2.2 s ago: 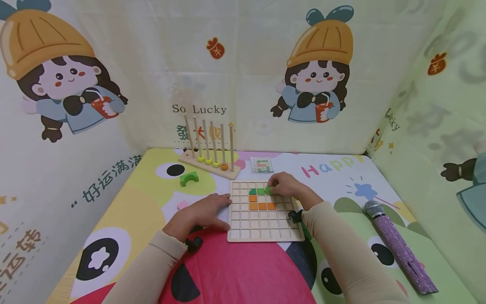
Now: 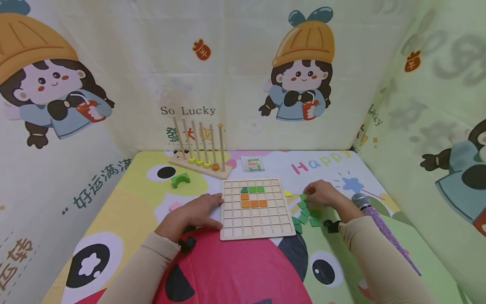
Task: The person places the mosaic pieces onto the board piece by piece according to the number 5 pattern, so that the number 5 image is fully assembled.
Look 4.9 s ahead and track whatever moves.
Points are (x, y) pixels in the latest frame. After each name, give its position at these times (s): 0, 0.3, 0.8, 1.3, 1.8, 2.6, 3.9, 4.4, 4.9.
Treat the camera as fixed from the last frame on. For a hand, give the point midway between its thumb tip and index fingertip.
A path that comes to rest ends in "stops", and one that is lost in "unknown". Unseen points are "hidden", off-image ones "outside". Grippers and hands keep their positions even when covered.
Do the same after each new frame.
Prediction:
light green square tile: (304, 197) (304, 196) (302, 195) (280, 189) (268, 188) stops
right hand: (306, 198) (307, 200) (304, 196) (282, 189) (271, 188) (270, 188) (286, 197) (288, 198) (283, 198)

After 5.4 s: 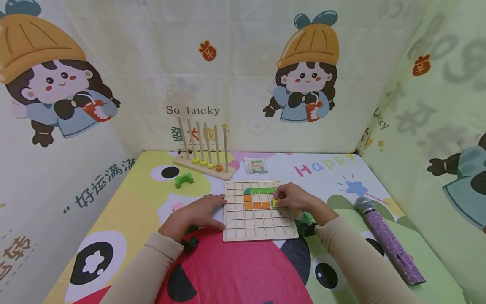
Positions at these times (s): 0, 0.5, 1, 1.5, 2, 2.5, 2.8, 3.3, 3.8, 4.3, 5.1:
dark green square tile: hidden hidden hidden hidden (304, 207) (303, 206) (301, 205) (285, 210) (276, 212) stops
right hand: (276, 204) (274, 205) (273, 206) (291, 203) (307, 209) (305, 209) (303, 207) (287, 210) (278, 212) (276, 213) (295, 213)

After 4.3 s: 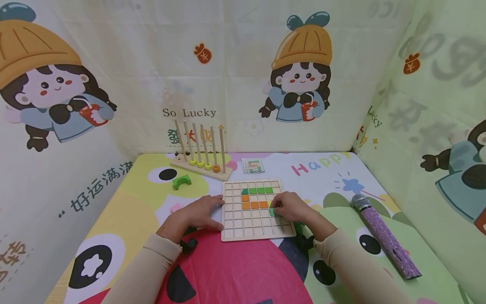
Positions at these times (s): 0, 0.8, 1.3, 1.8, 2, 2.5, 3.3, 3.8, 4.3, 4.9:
dark green square tile: hidden hidden (302, 218) (302, 218) (302, 217) (299, 215) (277, 218) stops
right hand: (273, 212) (292, 212) (302, 222) (304, 223) (305, 222) (301, 218) (279, 218) (276, 220) (276, 220) (292, 218)

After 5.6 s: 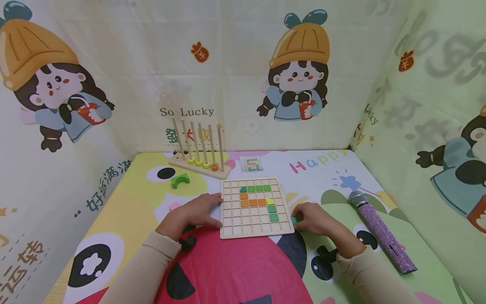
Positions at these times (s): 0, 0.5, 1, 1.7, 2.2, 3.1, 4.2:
dark green quarter-circle tile: (294, 220) (294, 218) (291, 216) (276, 222) (275, 226) stops
right hand: (294, 226) (295, 222) (292, 218) (276, 225) (277, 227) (292, 215) (307, 208)

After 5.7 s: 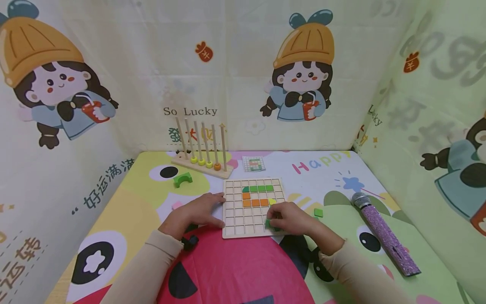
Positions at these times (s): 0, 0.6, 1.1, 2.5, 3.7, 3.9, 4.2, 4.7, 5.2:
dark green square tile: (315, 221) (315, 221) (315, 221) (316, 220) (270, 223) (264, 226) (260, 226) stops
right hand: (271, 224) (268, 228) (270, 226) (318, 226) (271, 225) (266, 227) (261, 228) stops

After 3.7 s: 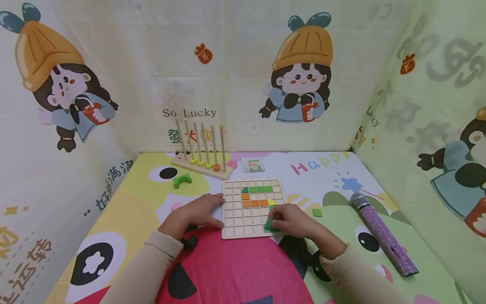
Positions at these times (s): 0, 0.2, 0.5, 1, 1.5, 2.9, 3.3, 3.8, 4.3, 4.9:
dark green square tile: (270, 224) (263, 227) (260, 227) stops
dark green quarter-circle tile: hidden hidden hidden hidden hidden (300, 227) (300, 226) (297, 224) (298, 226) (280, 221)
right hand: (271, 226) (265, 227) (261, 228) (259, 227) (258, 229) (300, 230) (303, 229) (297, 228) (299, 230) (280, 222)

